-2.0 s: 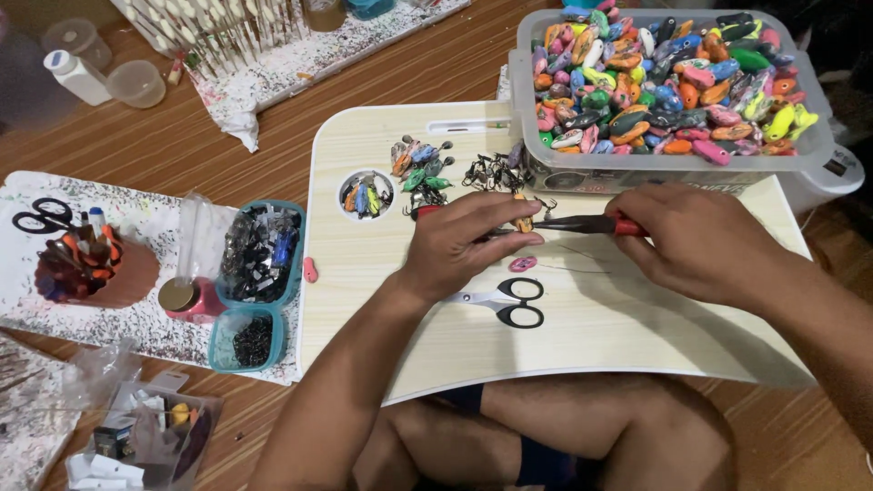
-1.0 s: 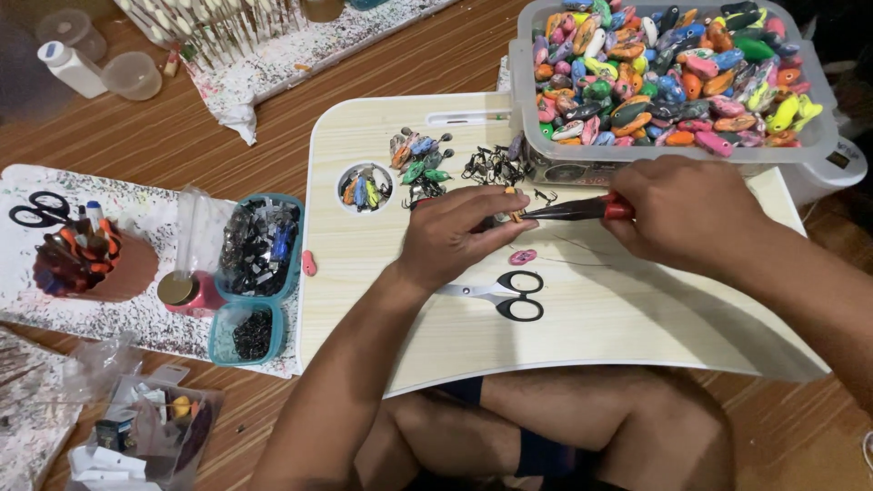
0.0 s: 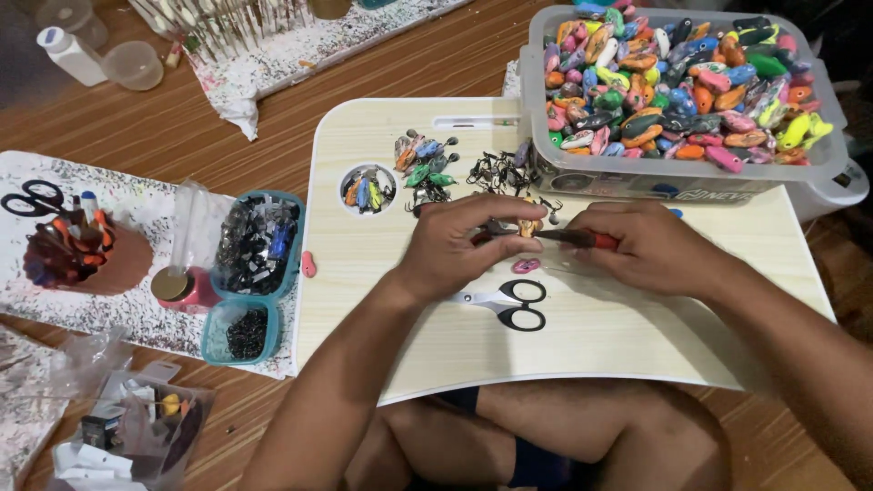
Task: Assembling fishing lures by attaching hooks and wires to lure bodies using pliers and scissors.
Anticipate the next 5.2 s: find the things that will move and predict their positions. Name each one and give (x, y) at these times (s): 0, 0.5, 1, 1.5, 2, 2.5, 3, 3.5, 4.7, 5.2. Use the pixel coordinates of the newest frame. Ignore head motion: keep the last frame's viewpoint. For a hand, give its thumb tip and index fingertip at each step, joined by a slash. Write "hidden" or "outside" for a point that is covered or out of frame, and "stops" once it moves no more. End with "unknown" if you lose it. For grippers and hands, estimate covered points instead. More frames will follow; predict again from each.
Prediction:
orange fishing lure: (528, 222) (551, 258) (550, 247) (526, 227) (543, 251) (579, 279) (540, 239) (528, 231) (534, 255) (508, 212)
red-handled needle-nose pliers: (589, 239) (582, 247) (582, 236) (603, 233) (596, 252) (591, 266) (590, 235) (602, 235) (588, 253) (594, 226)
left hand: (529, 246)/(537, 212) (550, 286)/(563, 262) (553, 280)/(569, 248) (538, 254)/(539, 219) (543, 281)/(555, 244) (567, 300)/(584, 292) (551, 265)/(560, 233) (541, 254)/(541, 221) (545, 292)/(557, 238) (521, 238)/(519, 189)
right hand: (587, 256)/(571, 246) (559, 259)/(588, 258) (576, 248)/(572, 242) (613, 245)/(596, 213) (594, 265)/(575, 255) (587, 288)/(611, 276) (581, 251)/(576, 241) (618, 250)/(593, 221) (582, 261)/(595, 253) (597, 237)/(605, 221)

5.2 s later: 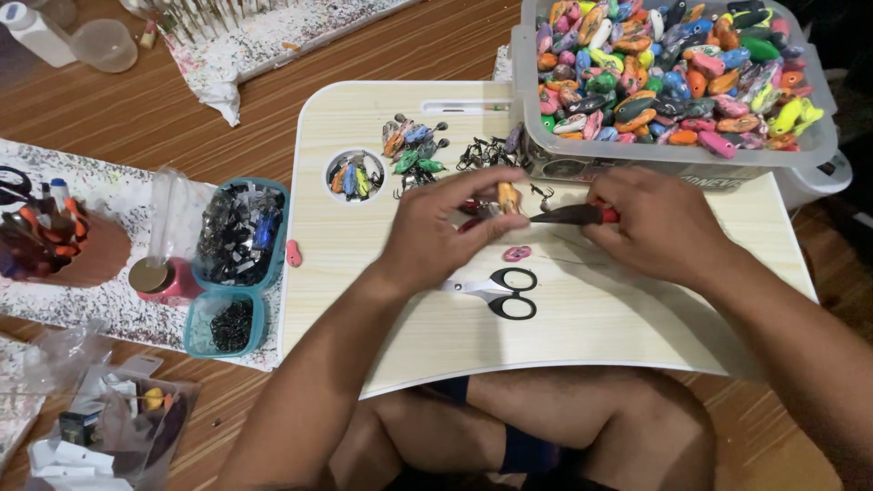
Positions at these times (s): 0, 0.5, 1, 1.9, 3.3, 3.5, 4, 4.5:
orange fishing lure: (507, 199) (504, 183) (502, 178) (512, 189) (521, 184) (520, 185) (521, 192) (518, 194)
red-handled needle-nose pliers: (593, 214) (583, 223) (576, 226) (581, 222) stops
left hand: (520, 227)/(519, 175) (513, 213)/(511, 158) (506, 192)/(508, 154) (513, 211)/(519, 173) (516, 197)/(528, 163) (511, 194)/(523, 167) (512, 200)/(522, 178) (511, 201)/(521, 179)
right hand: (596, 226)/(604, 209) (587, 240)/(593, 211) (575, 224)/(568, 196) (525, 197)/(525, 195) (534, 197)/(539, 176) (539, 196)/(539, 171) (539, 204)/(542, 180) (530, 212)/(538, 183)

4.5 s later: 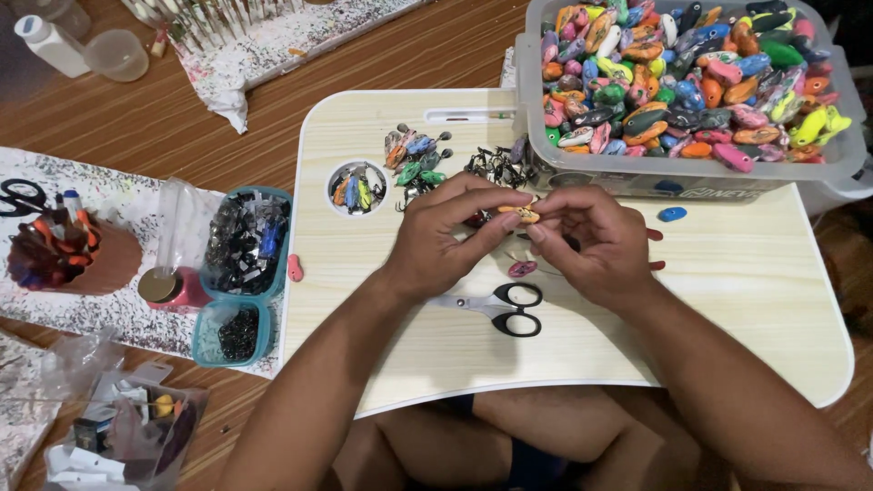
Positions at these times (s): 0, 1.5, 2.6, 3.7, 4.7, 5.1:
orange fishing lure: (520, 214) (513, 204) (522, 232) (518, 230) (507, 223) (512, 226)
red-handled needle-nose pliers: (584, 243) (580, 242) (616, 234) (614, 226) (610, 223) (600, 227)
left hand: (513, 224)/(523, 201) (528, 245)/(510, 180) (529, 256)/(531, 218) (529, 253)/(525, 225) (518, 236)/(506, 205) (520, 247)/(518, 225)
right hand: (533, 231)/(541, 202) (567, 251)/(563, 220) (646, 247)/(644, 231) (642, 225)/(652, 211) (631, 227)/(624, 205) (623, 233)/(617, 217)

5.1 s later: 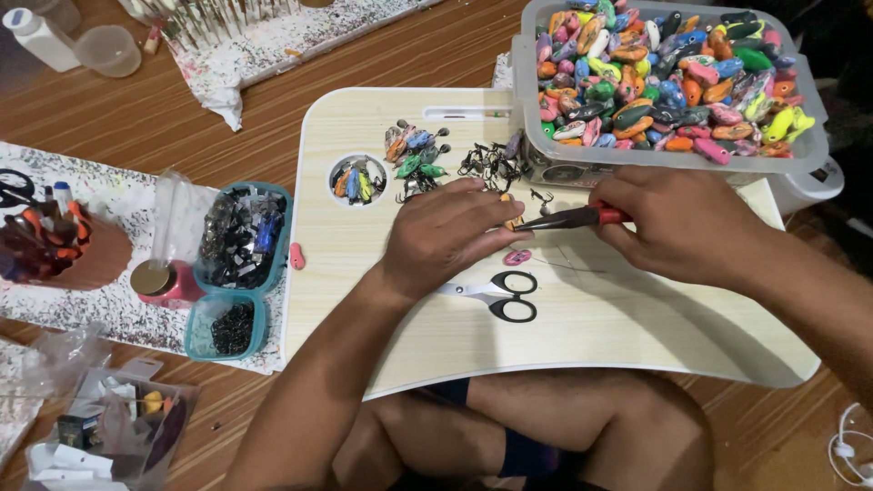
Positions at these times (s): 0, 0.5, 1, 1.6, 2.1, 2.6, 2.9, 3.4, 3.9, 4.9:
orange fishing lure: (509, 213) (509, 217) (503, 214) (504, 213) (480, 185) (491, 178) (502, 188) (512, 197) (511, 194) (500, 191)
red-handled needle-nose pliers: (591, 217) (589, 220) (584, 224) (576, 224) (570, 220) (551, 233) stops
left hand: (516, 233)/(515, 211) (519, 236)/(515, 215) (516, 233)/(509, 214) (514, 233)/(510, 214) (490, 206)/(485, 164) (489, 185)/(492, 158) (497, 197)/(498, 174) (506, 206)/(512, 184) (498, 193)/(505, 170) (510, 226)/(508, 173)
right hand: (612, 223)/(606, 208) (611, 224)/(607, 213) (596, 231)/(601, 210) (578, 225)/(592, 219) (579, 241)/(579, 211) (556, 249)/(553, 218) (544, 217)/(543, 182) (524, 210)/(528, 183) (517, 219)/(528, 192) (568, 243)/(563, 214)

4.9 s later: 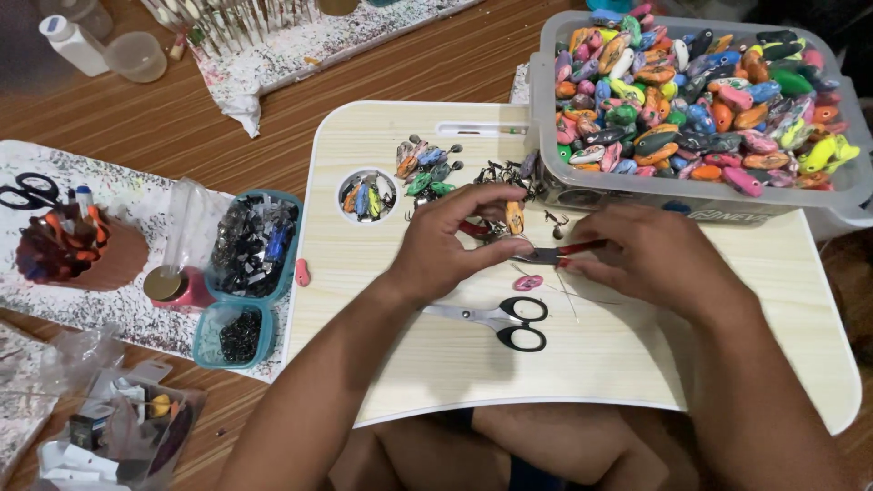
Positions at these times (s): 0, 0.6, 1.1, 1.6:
red-handled needle-nose pliers: (565, 255) (583, 255) (579, 248) (578, 245)
left hand: (523, 254)/(523, 198) (516, 244)/(519, 188) (518, 245)/(522, 205) (520, 253)/(525, 222)
right hand: (584, 270)/(580, 239) (621, 279)/(601, 253) (569, 261)/(562, 253) (573, 262)/(558, 237)

